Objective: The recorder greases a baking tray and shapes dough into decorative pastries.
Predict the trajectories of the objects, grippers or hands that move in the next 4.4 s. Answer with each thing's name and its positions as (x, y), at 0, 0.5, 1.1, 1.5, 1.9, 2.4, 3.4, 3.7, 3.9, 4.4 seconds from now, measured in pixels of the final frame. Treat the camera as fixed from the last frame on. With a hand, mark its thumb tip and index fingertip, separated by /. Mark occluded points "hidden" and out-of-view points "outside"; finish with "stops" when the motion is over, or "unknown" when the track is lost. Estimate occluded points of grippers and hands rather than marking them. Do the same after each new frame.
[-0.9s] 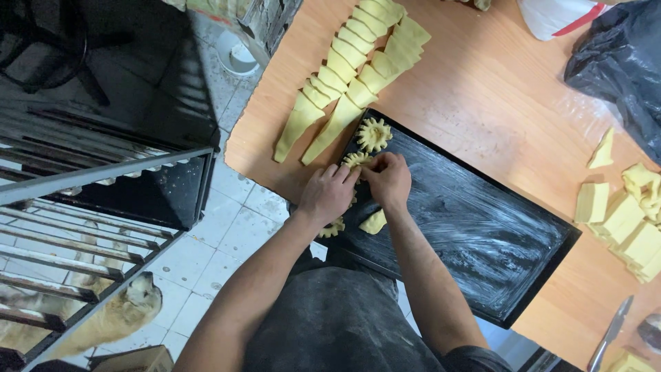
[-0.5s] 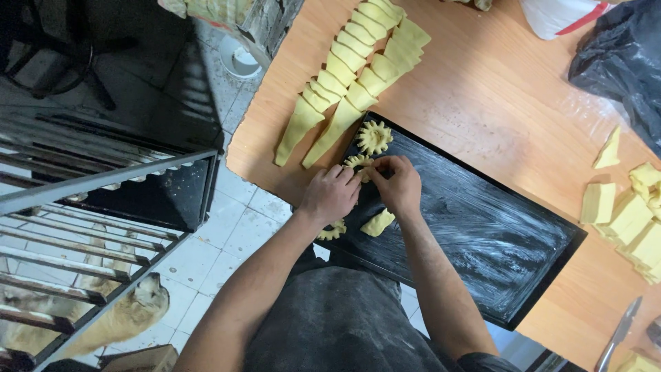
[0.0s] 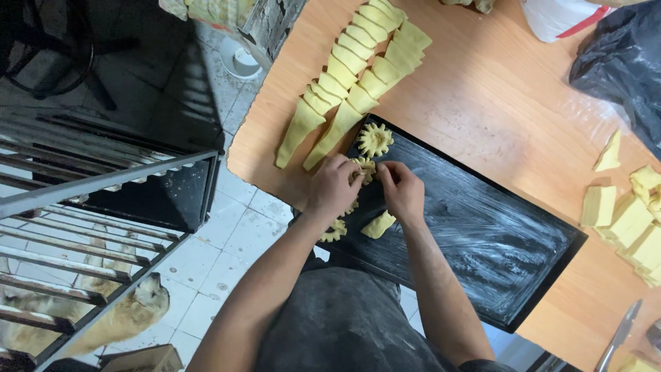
left hand: (361, 176)/(356, 171) (363, 171)/(362, 173) (361, 171)/(361, 171) (357, 176)/(362, 169) (355, 183)/(359, 176) (350, 185)/(350, 179) (349, 188)/(349, 178) (349, 187)/(349, 183) (349, 188)/(353, 173) (349, 182)/(351, 175)
right hand: (381, 166)/(383, 165) (375, 180)/(378, 167) (378, 184)/(383, 168) (372, 186)/(371, 175) (370, 192)/(366, 178) (363, 187)/(358, 170) (368, 182)/(361, 172) (369, 188)/(361, 175) (368, 187)/(361, 172) (387, 185)/(381, 171)

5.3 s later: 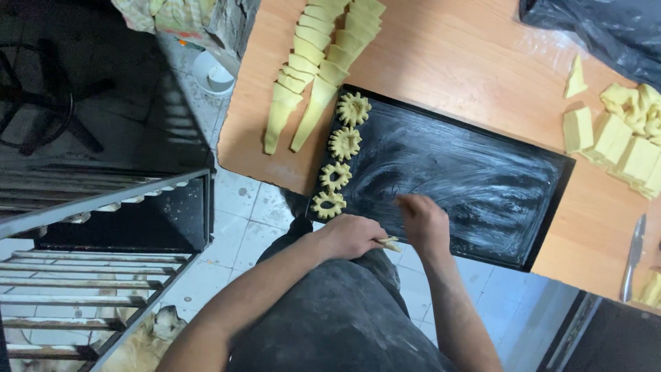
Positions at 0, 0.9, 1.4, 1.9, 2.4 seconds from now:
flat dough scrap: (388, 243) (400, 207) stops
left hand: (380, 241)/(383, 239) (329, 196)/(326, 185) (333, 192)/(333, 180) (336, 198)/(333, 183) (337, 202)/(334, 194)
right hand: (398, 208)/(395, 200) (334, 179)/(341, 175) (341, 179)/(343, 173) (340, 177)/(342, 174) (346, 189)/(343, 182)

